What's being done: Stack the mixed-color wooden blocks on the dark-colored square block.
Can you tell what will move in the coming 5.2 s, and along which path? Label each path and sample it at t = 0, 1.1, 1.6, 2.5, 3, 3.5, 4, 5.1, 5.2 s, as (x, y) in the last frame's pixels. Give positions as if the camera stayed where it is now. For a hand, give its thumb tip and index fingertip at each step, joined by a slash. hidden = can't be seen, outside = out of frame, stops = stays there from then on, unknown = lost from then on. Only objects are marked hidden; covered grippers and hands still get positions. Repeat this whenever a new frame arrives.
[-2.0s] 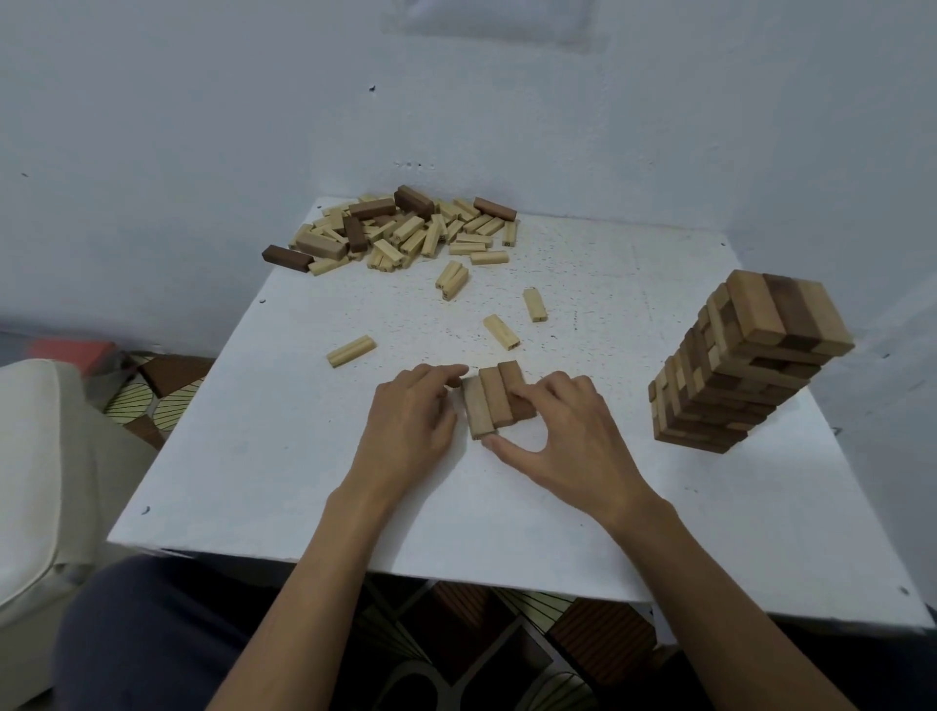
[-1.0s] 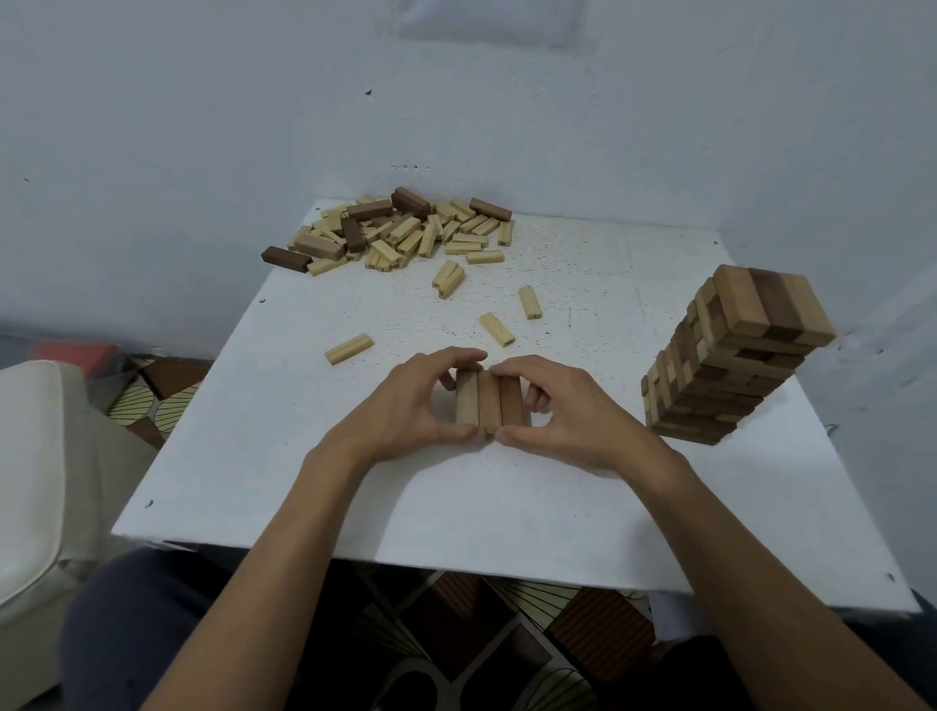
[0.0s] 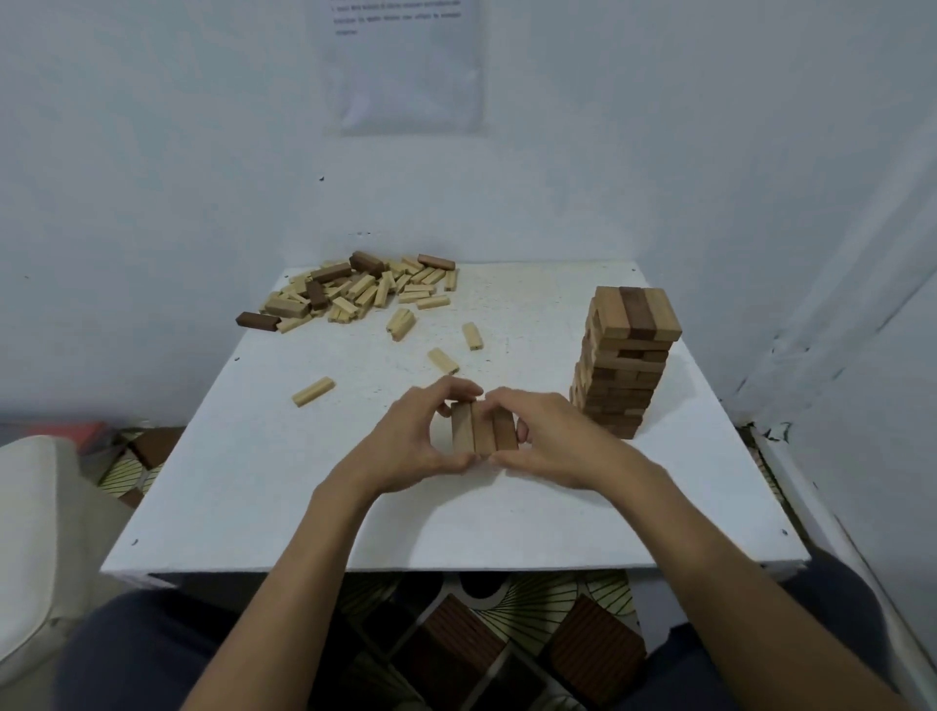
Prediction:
row of three tan wooden blocks: (485, 428) (478, 446) (478, 438) (519, 350) (639, 294) stops
left hand: (479, 460)/(483, 395) (429, 424)/(489, 418) (461, 463)/(466, 423) (500, 390)/(499, 316) (638, 322)/(625, 260) (628, 324)/(621, 265) (619, 319)/(602, 261) (269, 325)/(267, 307) (268, 323)/(267, 309)
right hand: (489, 458)/(477, 414) (460, 471)/(493, 444) (494, 467)/(491, 441) (536, 385)/(538, 347) (655, 325)/(659, 276) (656, 325)/(657, 286) (633, 314)/(627, 264) (318, 307)/(312, 295) (315, 309)/(312, 301)

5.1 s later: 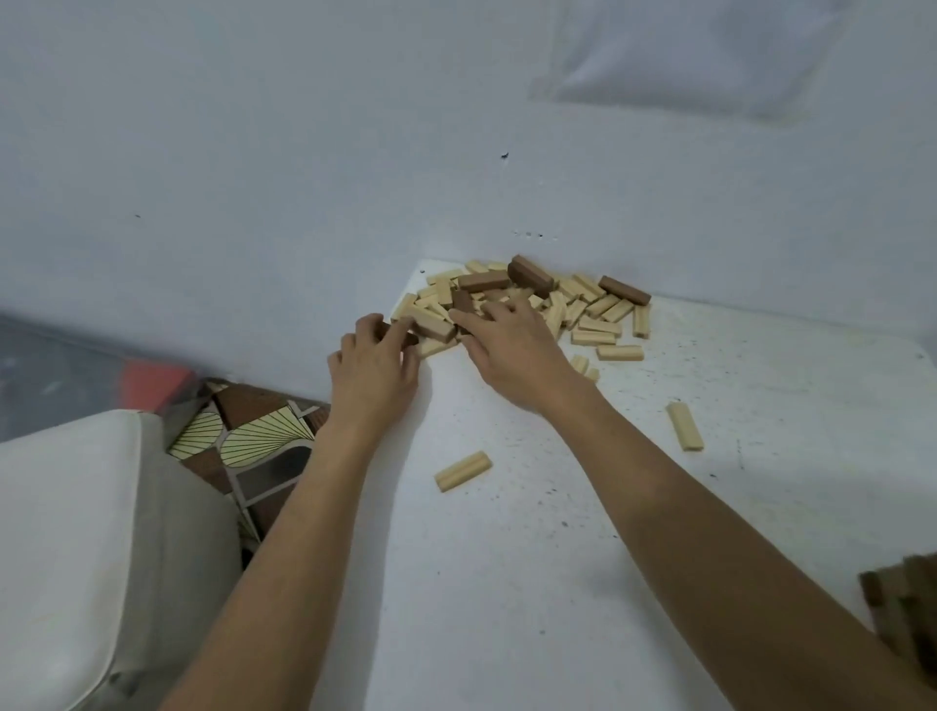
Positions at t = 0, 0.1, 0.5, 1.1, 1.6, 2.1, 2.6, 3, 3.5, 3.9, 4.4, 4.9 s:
dark brown wooden block: (392, 333) (392, 333) (399, 339) (398, 353) (397, 365) (468, 428) (584, 582) (610, 604) (617, 595) (618, 590) (618, 583) (665, 605)
light tan wooden block: (426, 323) (426, 323) (426, 323) (427, 333) (428, 335) (527, 400) (609, 532) (613, 537) (618, 548) (623, 548) (615, 542) (636, 556)
dark brown wooden block: (463, 302) (463, 302) (463, 312) (436, 304) (435, 318) (545, 392) (611, 512) (620, 510) (616, 521) (631, 524) (618, 519) (609, 540)
left hand: (407, 348)/(405, 321) (405, 346)/(405, 322) (417, 340)/(409, 331) (429, 363)/(417, 356) (409, 380)/(400, 357) (487, 454)/(471, 399) (621, 631)/(575, 510) (639, 647)/(619, 513) (616, 604)/(597, 495) (619, 599)/(610, 503) (592, 584)/(602, 505) (632, 642)/(608, 498)
right hand: (472, 336)/(463, 314) (465, 336)/(460, 321) (489, 331)/(474, 325) (427, 337)/(441, 339) (453, 339)/(446, 335) (551, 420)/(538, 381) (648, 549)/(632, 514) (652, 545)/(637, 526) (640, 576)/(631, 529) (636, 603)/(630, 524) (644, 588)/(642, 521) (641, 631)/(645, 549)

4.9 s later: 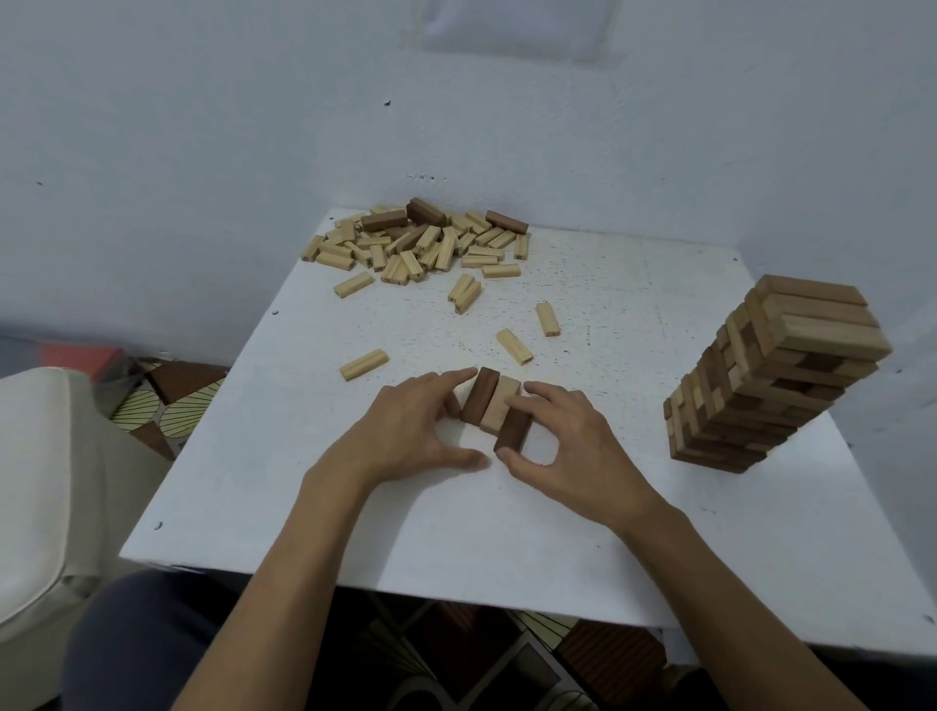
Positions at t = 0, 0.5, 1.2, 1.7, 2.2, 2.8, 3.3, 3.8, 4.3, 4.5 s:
dark brown wooden block: (514, 428) (519, 415) (524, 426) (665, 374) outside (914, 299) (913, 303) (913, 303) hidden hidden
light tan wooden block: (499, 405) (497, 408) (499, 424) (605, 360) (857, 285) (828, 297) stops
dark brown wooden block: (479, 396) (475, 404) (477, 421) (571, 355) (827, 277) (804, 289) stops
left hand: (491, 457)/(478, 366) (480, 434)/(496, 362) (495, 460)/(507, 372) (593, 414)/(630, 265) (862, 330)/(886, 190) (857, 332)/(864, 220) (864, 334)/(843, 211) (605, 261)/(603, 219) (414, 225)/(419, 221) (381, 224)/(400, 211)
right hand: (500, 452)/(505, 398) (506, 441)/(495, 384) (507, 456)/(500, 401) (632, 418)/(631, 349) (905, 330)/(920, 257) (869, 331)/(869, 275) (912, 291)/(905, 216) (652, 221)/(639, 202) (513, 214)/(500, 205) (511, 214)/(502, 206)

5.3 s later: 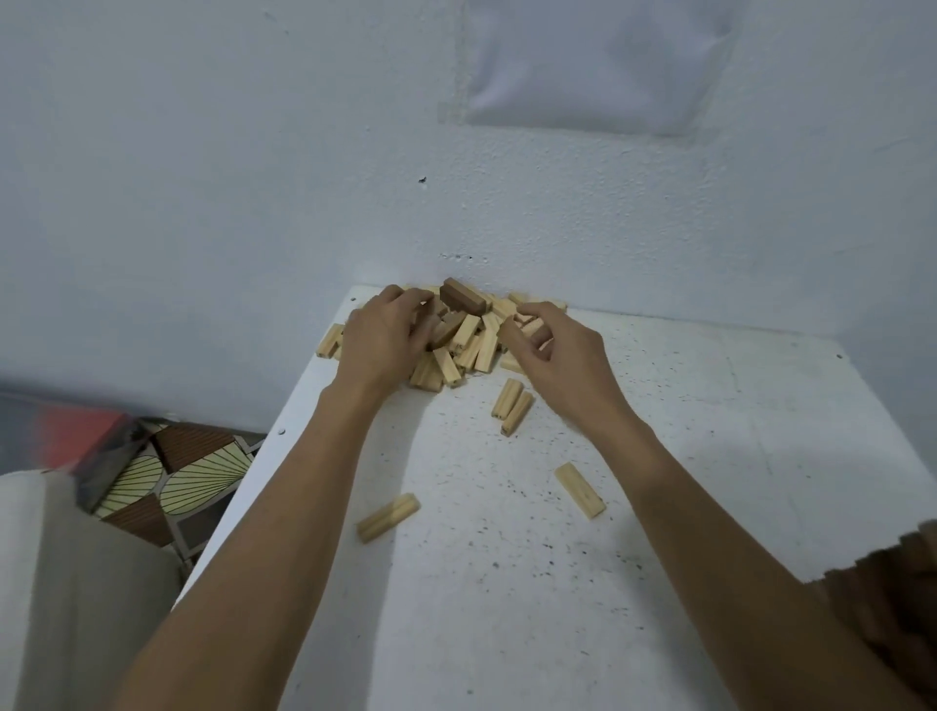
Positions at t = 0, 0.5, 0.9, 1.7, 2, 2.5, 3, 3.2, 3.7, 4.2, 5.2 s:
reddish brown wooden block: (429, 308) (470, 506) (500, 588) (476, 526) (475, 523) (474, 524) (477, 525) (481, 527) (505, 545) (515, 554) (521, 563)
reddish brown wooden block: (533, 331) (528, 516) (527, 557) (498, 537) (499, 536) (498, 536) (496, 536) (498, 538) (505, 543) (507, 547) (515, 554)
medium brown wooden block: (447, 328) (447, 328) (447, 328) (447, 328) (441, 340) (437, 347) (441, 349) (448, 337) (504, 518) (519, 535) (521, 543)
left hand: (432, 311)/(428, 299) (504, 506)/(488, 498) (546, 636)/(523, 559) (477, 571)/(479, 515) (476, 567)/(473, 509) (476, 567)/(475, 507) (474, 570)/(477, 511) (471, 571)/(480, 512) (492, 601)/(490, 523) (513, 620)/(498, 515) (504, 612)/(501, 523)
right hand: (513, 324)/(516, 308) (534, 519)/(524, 492) (536, 573)/(532, 530) (473, 327)/(460, 314) (444, 336)/(445, 325) (449, 340)/(441, 333) (446, 341)/(440, 322) (463, 330)/(463, 328) (526, 500)/(502, 498) (520, 580)/(518, 501) (544, 608)/(525, 542)

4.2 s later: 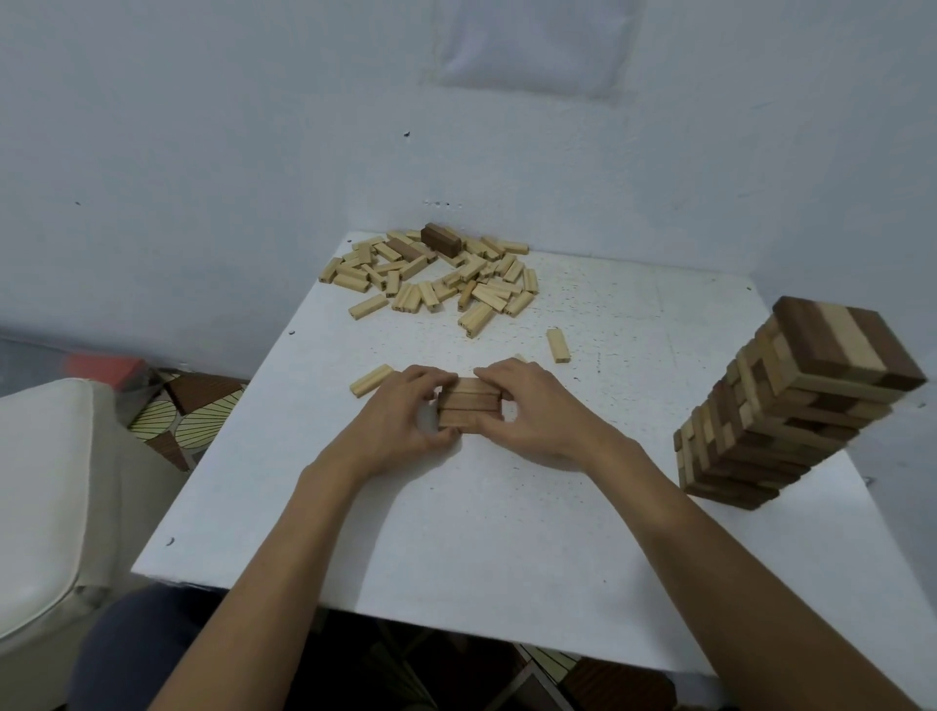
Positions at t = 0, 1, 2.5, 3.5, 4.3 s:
reddish brown wooden block: (470, 402) (475, 408) (840, 313) hidden hidden
reddish brown wooden block: (470, 419) (477, 426) (841, 336) hidden hidden
medium brown wooden block: (473, 386) (474, 392) (866, 297) hidden hidden
left hand: (464, 432)/(459, 379) (460, 439)/(461, 383) (874, 363)/(854, 261) (621, 292)/(612, 259) (399, 237)/(402, 239)
right hand: (471, 413)/(475, 370) (488, 434)/(478, 394) (920, 373)/(891, 278) (671, 239)/(654, 184) (445, 245)/(448, 231)

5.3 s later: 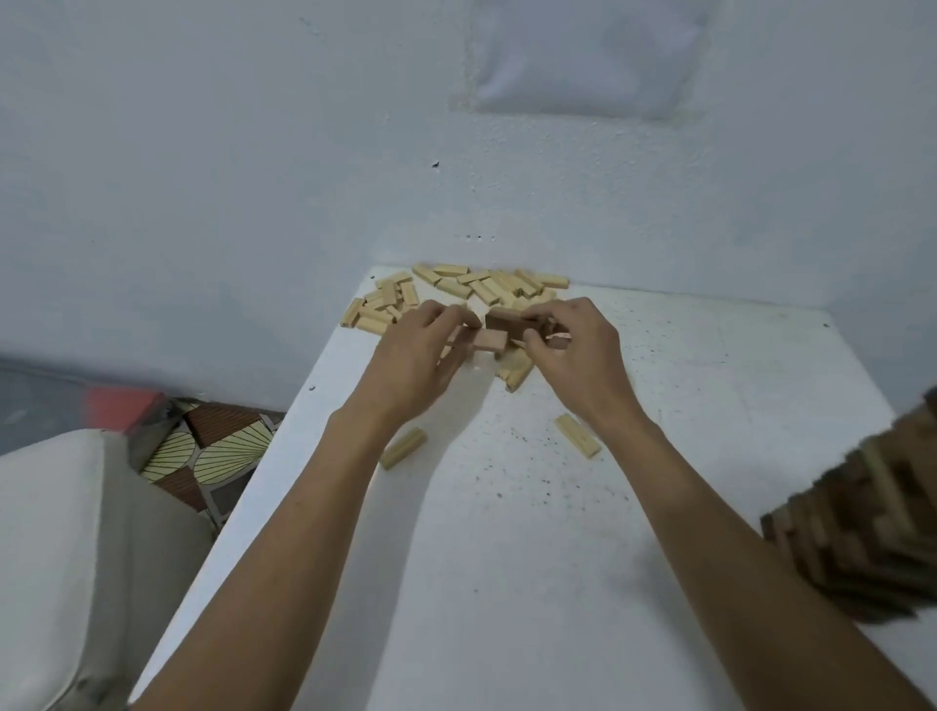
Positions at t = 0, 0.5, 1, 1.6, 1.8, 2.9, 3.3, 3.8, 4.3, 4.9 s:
pinkish tan wooden block: (485, 340) (531, 479) (539, 534) (547, 534) (547, 535) (537, 545) (527, 542) (532, 549) (650, 630) outside
pair of dark brown wooden blocks: (514, 324) (546, 446) (545, 491) (542, 494) (544, 495) (564, 511) (565, 523) (568, 544) (698, 607) outside
left hand: (468, 341)/(473, 328) (519, 476)/(519, 455) (528, 532)/(533, 466) (539, 538)/(522, 457) (535, 539)/(528, 463) (516, 514)/(516, 469) (535, 581)/(534, 475) (538, 580)/(548, 497) (646, 654)/(668, 492) outside
right hand: (530, 330)/(521, 309) (566, 446)/(551, 420) (571, 500)/(555, 475) (557, 534)/(547, 475) (564, 538)/(548, 478) (551, 580)/(567, 507) (570, 563)/(556, 484) (567, 582)/(551, 521) (683, 654)/(688, 569) outside

